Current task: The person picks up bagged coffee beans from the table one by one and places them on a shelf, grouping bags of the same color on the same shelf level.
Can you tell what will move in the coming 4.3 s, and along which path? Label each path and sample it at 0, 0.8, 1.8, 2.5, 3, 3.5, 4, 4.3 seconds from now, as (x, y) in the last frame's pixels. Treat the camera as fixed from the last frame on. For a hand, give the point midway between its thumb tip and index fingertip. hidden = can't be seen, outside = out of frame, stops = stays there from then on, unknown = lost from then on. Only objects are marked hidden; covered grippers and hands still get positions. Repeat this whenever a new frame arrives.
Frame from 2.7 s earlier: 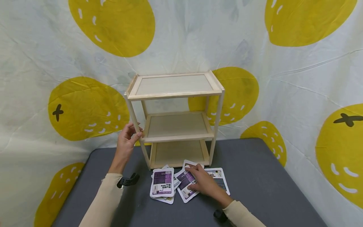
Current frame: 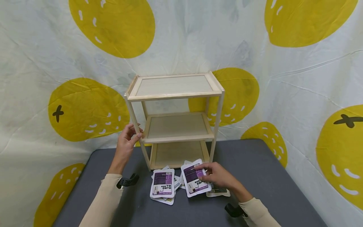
purple and white coffee bag: (196, 178) (195, 175) (195, 169) (193, 160) (194, 151) (193, 140) (193, 128) (193, 122)
right hand: (201, 175) (201, 173) (202, 165) (202, 155) (203, 146) (204, 136) (205, 124) (205, 118)

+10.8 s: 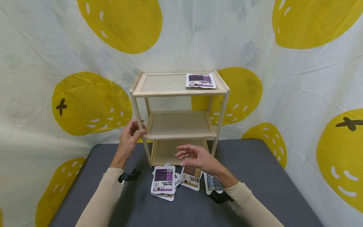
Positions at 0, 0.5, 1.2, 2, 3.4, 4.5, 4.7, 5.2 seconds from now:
purple and white coffee bag: (164, 180) (164, 180) (164, 180) (164, 180) (162, 183) (170, 180) (169, 180) (171, 174)
right hand: (182, 157) (177, 166) (174, 171) (171, 175) (168, 179) (176, 177) (176, 177) (178, 173)

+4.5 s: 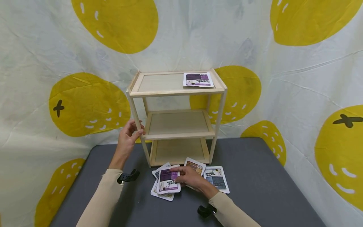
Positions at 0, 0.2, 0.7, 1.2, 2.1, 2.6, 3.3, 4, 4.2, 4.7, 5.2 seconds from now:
purple and white coffee bag: (169, 180) (168, 180) (169, 174) (170, 171) (173, 165) (172, 159) (173, 145) (172, 133) (172, 127) (171, 112) (172, 98)
right hand: (175, 176) (175, 177) (177, 172) (178, 170) (181, 163) (181, 157) (183, 143) (182, 130) (182, 125) (182, 110) (183, 95)

